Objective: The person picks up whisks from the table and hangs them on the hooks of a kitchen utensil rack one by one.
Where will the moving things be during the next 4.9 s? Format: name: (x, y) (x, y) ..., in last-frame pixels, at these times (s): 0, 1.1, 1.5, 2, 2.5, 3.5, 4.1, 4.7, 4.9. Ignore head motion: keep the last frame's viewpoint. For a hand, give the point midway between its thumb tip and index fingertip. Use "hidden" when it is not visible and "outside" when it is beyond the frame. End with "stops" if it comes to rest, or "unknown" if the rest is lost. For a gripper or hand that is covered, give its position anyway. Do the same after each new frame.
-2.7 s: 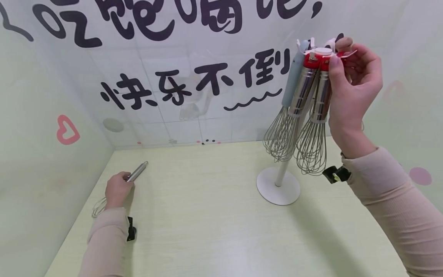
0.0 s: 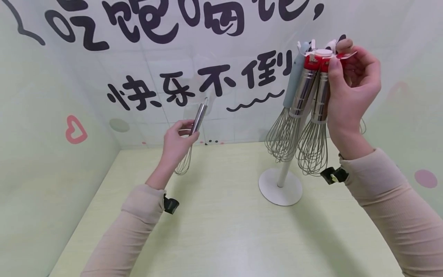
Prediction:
steel whisk with slim handle: (192, 137) (230, 119) (238, 111) (244, 105) (248, 101) (264, 96) (269, 95) (273, 99) (274, 100)
left hand: (190, 127) (229, 110) (238, 102) (243, 96) (246, 91) (263, 87) (269, 85) (271, 91) (272, 93)

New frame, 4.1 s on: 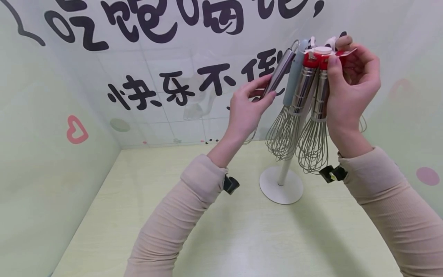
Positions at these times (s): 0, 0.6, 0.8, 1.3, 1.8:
steel whisk with slim handle: (268, 94) (272, 98) (274, 99) (279, 103) hidden
left hand: (268, 84) (270, 90) (271, 92) (275, 100) unknown

